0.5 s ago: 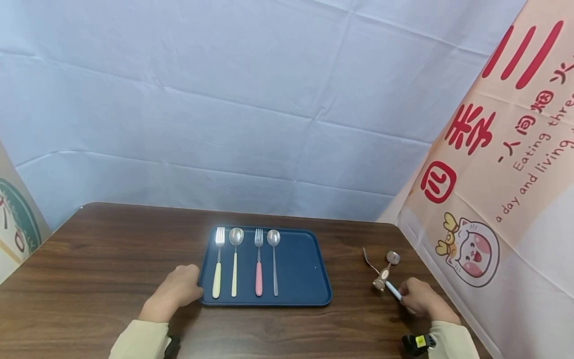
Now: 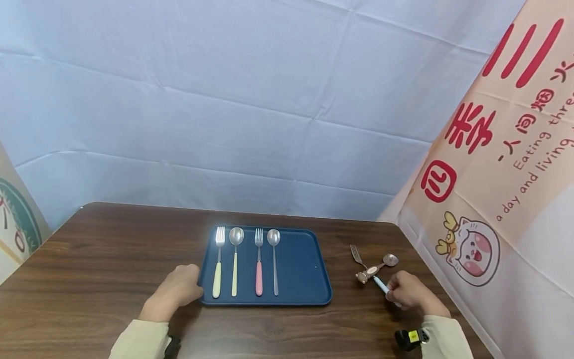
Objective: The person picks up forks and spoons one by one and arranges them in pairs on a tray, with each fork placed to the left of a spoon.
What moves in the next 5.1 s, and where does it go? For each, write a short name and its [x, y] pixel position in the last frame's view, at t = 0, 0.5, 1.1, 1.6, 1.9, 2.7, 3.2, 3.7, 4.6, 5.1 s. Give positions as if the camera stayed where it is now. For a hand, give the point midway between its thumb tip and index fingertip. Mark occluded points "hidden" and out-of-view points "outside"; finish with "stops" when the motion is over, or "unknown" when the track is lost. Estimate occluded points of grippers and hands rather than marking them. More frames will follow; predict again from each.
fork with light blue handle: [373, 276] [372, 272] [374, 277] [377, 275] [379, 274] [375, 260] [361, 258] [348, 249] [321, 251] [313, 254]

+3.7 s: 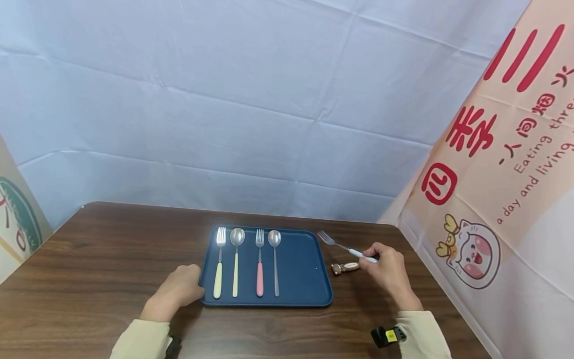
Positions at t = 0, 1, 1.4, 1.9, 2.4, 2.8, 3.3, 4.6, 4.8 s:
fork with light blue handle: [349, 250] [322, 252] [314, 255] [308, 260] [305, 263] stops
right hand: [370, 259] [340, 262] [331, 263] [320, 272] [313, 277] [307, 279] stops

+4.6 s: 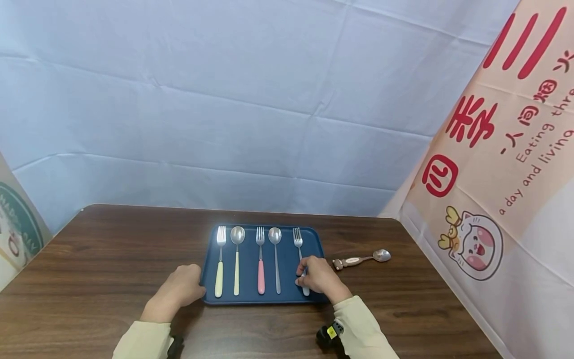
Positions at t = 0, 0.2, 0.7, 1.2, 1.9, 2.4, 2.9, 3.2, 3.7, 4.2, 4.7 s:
right hand: [305, 279] [305, 278] [305, 281] [309, 279] [327, 270] [343, 264] [353, 259] [353, 260] [352, 258] [355, 259] [359, 264]

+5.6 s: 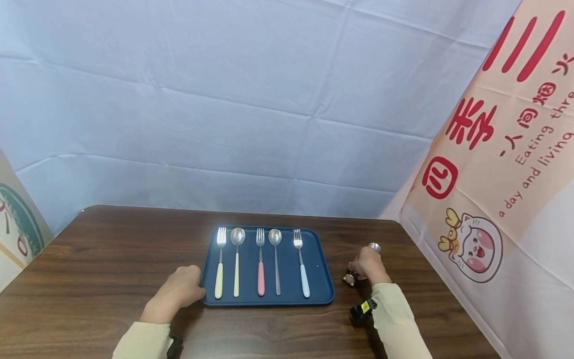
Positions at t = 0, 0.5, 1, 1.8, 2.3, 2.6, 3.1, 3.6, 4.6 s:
spoon with brown bear handle: [362, 264] [362, 261] [360, 259] [350, 259] [336, 258] [329, 258] [320, 257] [316, 261] hidden
right hand: [362, 267] [363, 262] [360, 260] [352, 262] [337, 261] [331, 261] [322, 261] [317, 266] unknown

